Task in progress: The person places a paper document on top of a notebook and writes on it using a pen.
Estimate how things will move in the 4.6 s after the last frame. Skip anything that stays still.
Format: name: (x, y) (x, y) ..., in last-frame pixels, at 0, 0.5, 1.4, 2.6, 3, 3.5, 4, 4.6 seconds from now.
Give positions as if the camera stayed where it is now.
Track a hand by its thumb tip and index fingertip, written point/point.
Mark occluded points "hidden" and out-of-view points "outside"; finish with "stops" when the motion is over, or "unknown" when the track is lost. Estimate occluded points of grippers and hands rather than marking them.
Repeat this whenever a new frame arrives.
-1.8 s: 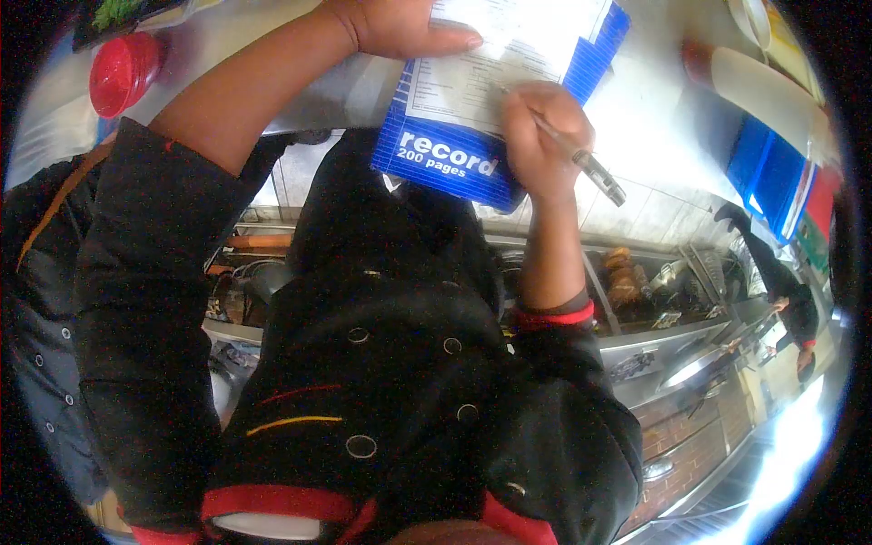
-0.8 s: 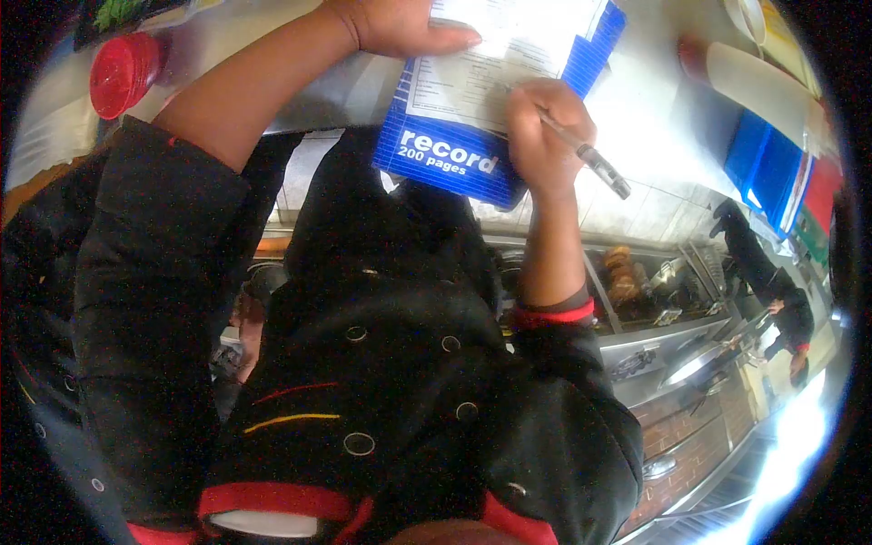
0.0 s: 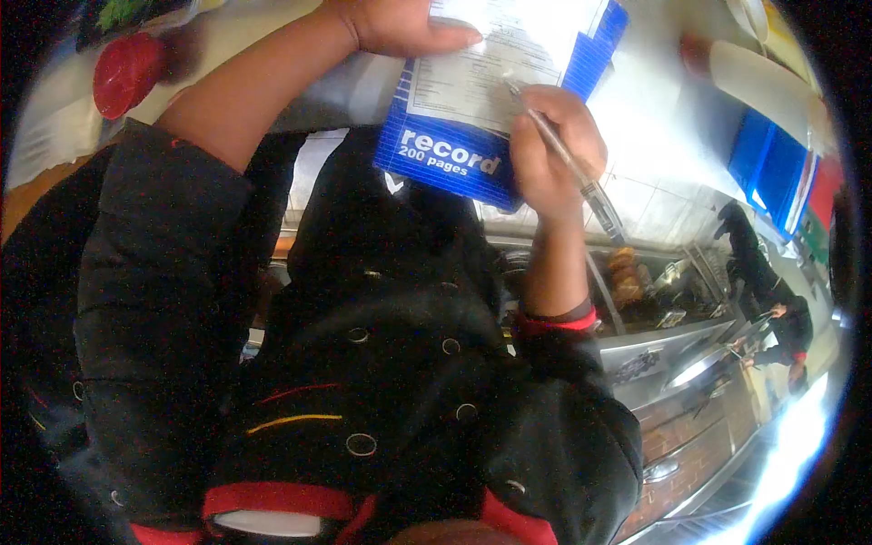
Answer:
clear ballpoint pen: (564, 154) (555, 149) (552, 140) (598, 154) (540, 151) (556, 149) (548, 150) (541, 147)
right hand: (524, 109)/(528, 96) (508, 105)/(514, 96) (497, 99)/(502, 96) (556, 99)/(566, 85) (492, 115)/(494, 105) (510, 114)/(515, 108) (498, 113)/(508, 110) (496, 114)/(502, 104)

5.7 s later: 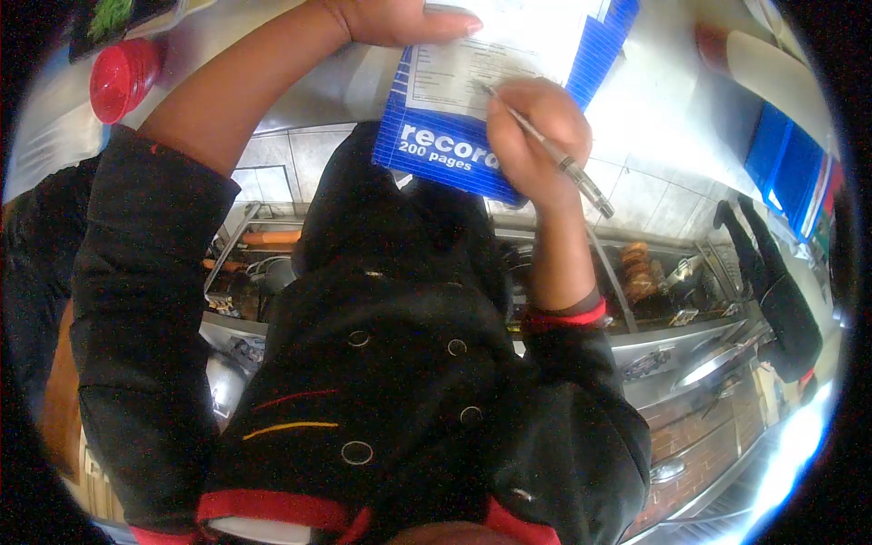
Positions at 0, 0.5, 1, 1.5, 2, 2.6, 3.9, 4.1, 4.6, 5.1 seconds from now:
right hand: (489, 103)/(500, 106) (491, 109)/(504, 111) (496, 103)/(503, 100) (489, 103)/(498, 100) (491, 102)/(502, 102) (493, 104)/(503, 104) (506, 105)/(508, 102) (505, 103)/(508, 100) (507, 101)/(512, 99) (497, 109)/(504, 104)

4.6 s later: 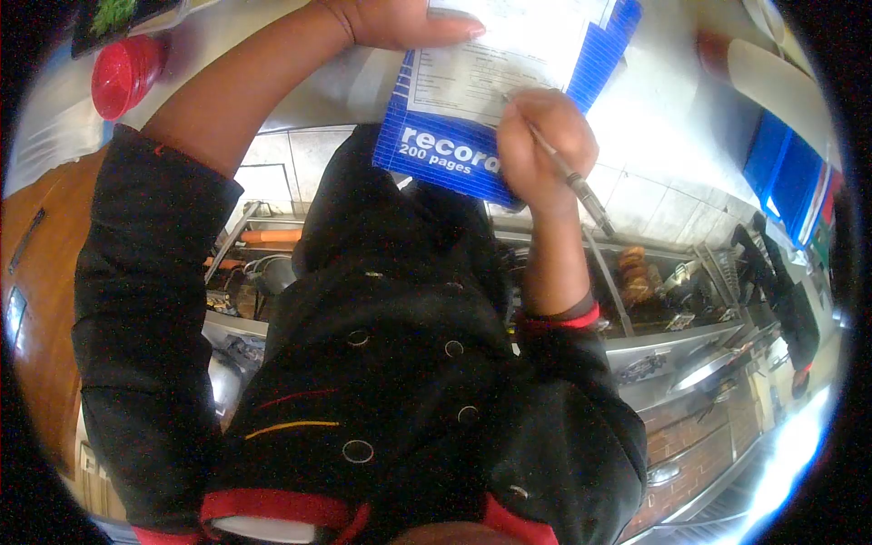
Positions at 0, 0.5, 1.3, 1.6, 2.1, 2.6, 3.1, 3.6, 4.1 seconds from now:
clear ballpoint pen: (559, 161) (548, 161) (540, 158) (544, 160) (546, 159) (561, 174) (552, 160) stops
right hand: (508, 106)/(513, 105) (498, 114)/(505, 109) (486, 112)/(498, 114) (487, 113)/(501, 116) (490, 111)/(501, 115) (502, 121)/(511, 118) (498, 114)/(507, 110) stops

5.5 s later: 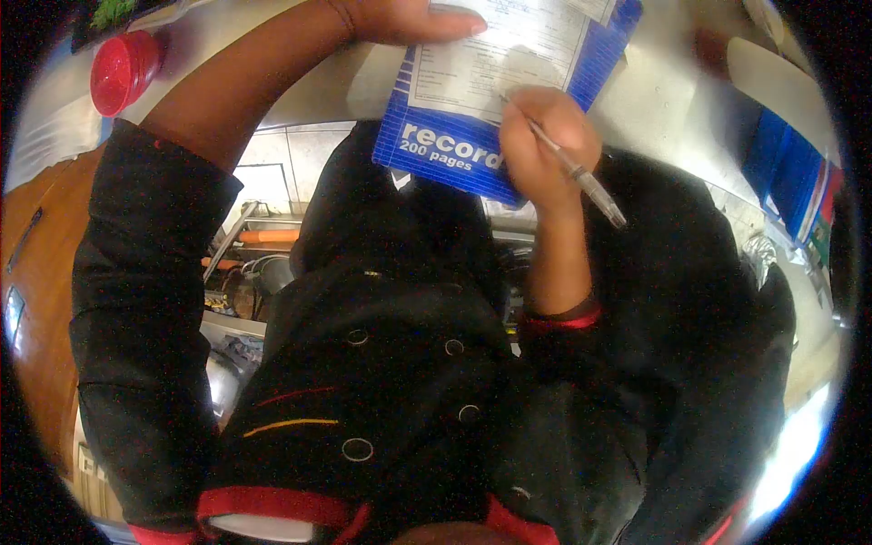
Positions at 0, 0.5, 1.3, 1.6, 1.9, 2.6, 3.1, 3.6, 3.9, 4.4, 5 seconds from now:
clear ballpoint pen: (564, 157) (569, 161) (581, 161) (581, 157) (581, 156) (582, 156) (583, 155) (583, 155) (582, 155) (589, 151) (586, 144)
right hand: (507, 108)/(512, 102) (508, 112)/(515, 110) (528, 110)/(528, 107) (530, 110)/(531, 108) (531, 111)/(532, 109) (533, 111)/(534, 110) (532, 111)/(539, 108) (536, 110)/(539, 103) (535, 110)/(538, 102) (540, 107)/(542, 100) (537, 105)/(539, 91)

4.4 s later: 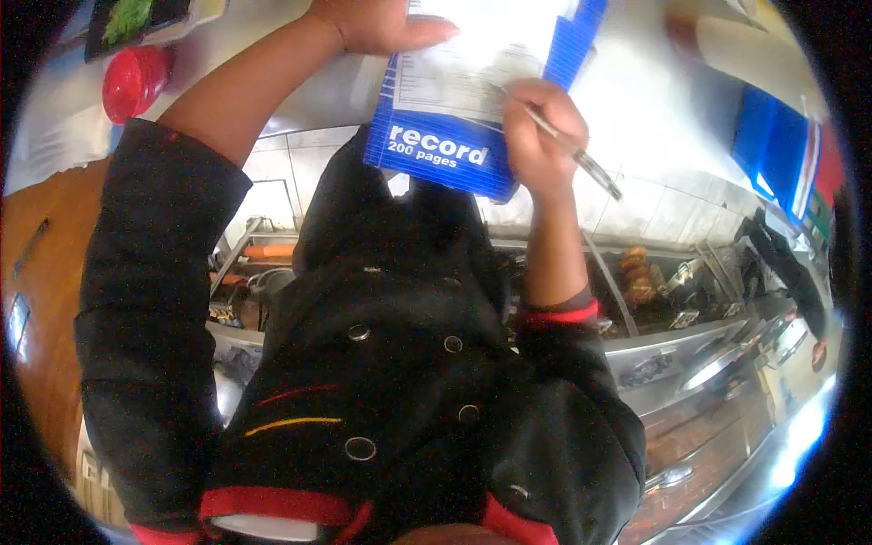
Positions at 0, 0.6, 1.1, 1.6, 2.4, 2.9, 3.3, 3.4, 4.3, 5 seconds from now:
clear ballpoint pen: (557, 138) (554, 131) (602, 111) (606, 113) (550, 141) (551, 141) (557, 148) (553, 148) (548, 142) (547, 142)
right hand: (507, 100)/(507, 94) (502, 98)/(503, 86) (575, 83)/(576, 78) (579, 89)/(574, 79) (491, 109)/(500, 114) (499, 114)/(503, 111) (508, 114)/(512, 108) (506, 114)/(509, 109) (494, 112)/(501, 116) (493, 112)/(499, 115)

